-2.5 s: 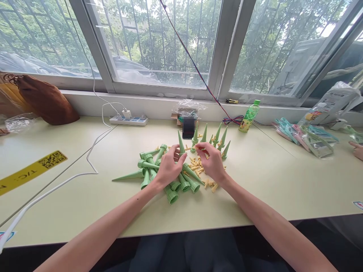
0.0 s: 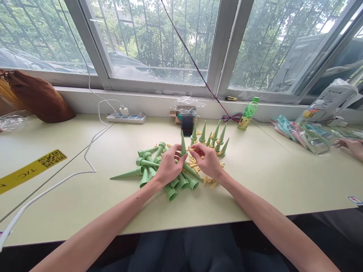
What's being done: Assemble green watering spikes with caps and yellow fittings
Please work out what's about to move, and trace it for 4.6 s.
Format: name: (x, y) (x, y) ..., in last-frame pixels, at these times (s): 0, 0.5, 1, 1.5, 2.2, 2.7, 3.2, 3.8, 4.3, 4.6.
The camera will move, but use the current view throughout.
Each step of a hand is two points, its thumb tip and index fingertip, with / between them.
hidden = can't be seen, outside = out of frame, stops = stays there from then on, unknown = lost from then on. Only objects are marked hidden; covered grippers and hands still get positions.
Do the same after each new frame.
right hand: (191, 151)/(190, 151) (192, 149)/(196, 157) (191, 150)/(195, 159) (190, 151)/(192, 154) (190, 152)/(191, 153) (191, 151)/(195, 158) (192, 149)/(199, 160) (191, 152)/(195, 158) (192, 151)/(199, 160) (191, 152)/(200, 161)

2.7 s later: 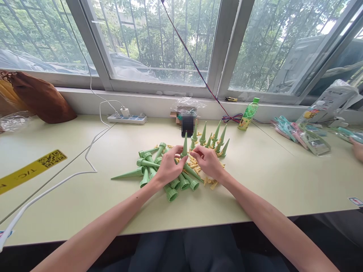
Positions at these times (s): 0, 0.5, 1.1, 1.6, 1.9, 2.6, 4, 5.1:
left hand: (189, 155)/(190, 151) (189, 156)/(191, 151) (188, 155)/(188, 151) (189, 155)/(190, 150) (189, 156)/(191, 149) (191, 156)/(191, 149) (194, 160)/(197, 155) (191, 158)/(192, 151)
right hand: (192, 152)/(195, 158) (192, 150)/(200, 160) (192, 153)/(196, 158) (193, 151)/(200, 160) (192, 152)/(200, 161) (190, 153)/(194, 158) (187, 159)/(192, 158) (189, 155)/(198, 160)

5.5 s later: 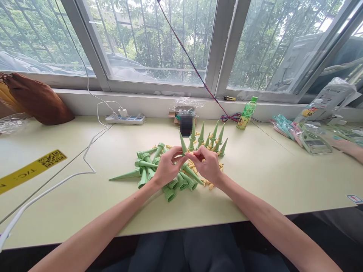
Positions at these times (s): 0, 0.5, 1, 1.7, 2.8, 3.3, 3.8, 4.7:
left hand: (189, 158)/(190, 151) (189, 156)/(189, 152) (190, 157)/(190, 154) (189, 157)/(191, 155) (185, 155)/(183, 153) (186, 150)/(184, 150) (187, 151)/(185, 149) (162, 142)/(159, 145)
right hand: (188, 155)/(198, 160) (189, 153)/(198, 160) (189, 155)/(191, 161) (188, 155)/(195, 162) (198, 144)/(197, 149) (198, 144)/(206, 154) (196, 148)/(205, 156) (195, 149)/(206, 156)

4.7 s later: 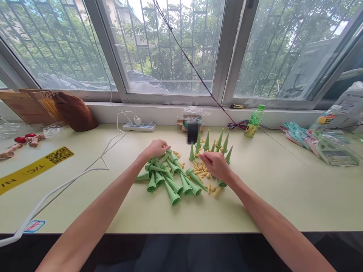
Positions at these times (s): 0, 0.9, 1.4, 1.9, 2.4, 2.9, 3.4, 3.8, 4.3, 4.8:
green watering spike: (166, 157) (167, 157) (167, 153) (173, 147) (190, 162) (188, 161) (197, 156) (199, 152) (197, 151) (188, 146)
left hand: (171, 148)/(168, 151) (175, 153)/(169, 152) (174, 151)/(170, 150) (183, 142)/(178, 139) (196, 157)/(193, 155) (193, 153)/(190, 152) (195, 152)/(192, 164) (193, 154)/(190, 166) (196, 164)/(197, 156) (193, 156)/(190, 152)
right hand: (201, 156)/(211, 163) (201, 156)/(211, 164) (201, 156)/(211, 164) (200, 156)/(210, 165) (197, 159)/(205, 166) (196, 161)/(197, 161) (194, 161)/(194, 158) (195, 158)/(196, 160) (195, 157)/(196, 160) (199, 155)/(197, 158)

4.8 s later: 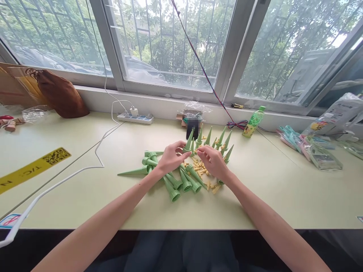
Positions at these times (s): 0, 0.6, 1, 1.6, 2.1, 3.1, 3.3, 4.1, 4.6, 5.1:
green watering spike: (189, 142) (189, 143) (190, 145) (188, 142) (192, 145) (195, 147) stops
left hand: (193, 153)/(190, 149) (193, 152)/(188, 148) (194, 154)/(189, 150) (195, 153)/(190, 149) (196, 156)/(193, 152) (196, 157)/(196, 152) (197, 158)/(196, 153) (198, 159)/(197, 154) (199, 160)/(196, 154) (199, 158)/(193, 154)
right hand: (199, 152)/(197, 155) (200, 162)/(198, 166) (198, 165)/(194, 164) (200, 156)/(197, 157) (198, 154)/(197, 153) (198, 156)/(198, 155) (197, 157)/(198, 155) (199, 154)/(201, 154) (200, 151)/(202, 154) (197, 155)/(198, 156)

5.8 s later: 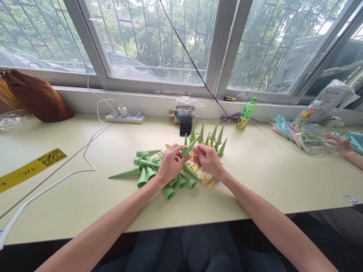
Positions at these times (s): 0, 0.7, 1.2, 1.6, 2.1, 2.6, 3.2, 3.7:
green watering spike: (190, 147) (189, 146) (190, 145) (188, 150) (188, 153) (189, 155) (190, 155) (191, 157)
small yellow fitting: (193, 152) (192, 151) (196, 145) (193, 147) (193, 148) (193, 149) stops
left hand: (191, 156)/(190, 150) (191, 154)/(189, 149) (191, 153)/(188, 144) (187, 146)/(187, 149) (190, 148)/(186, 148) (191, 153)/(184, 147) (192, 154)/(185, 148) (193, 155)/(187, 149)

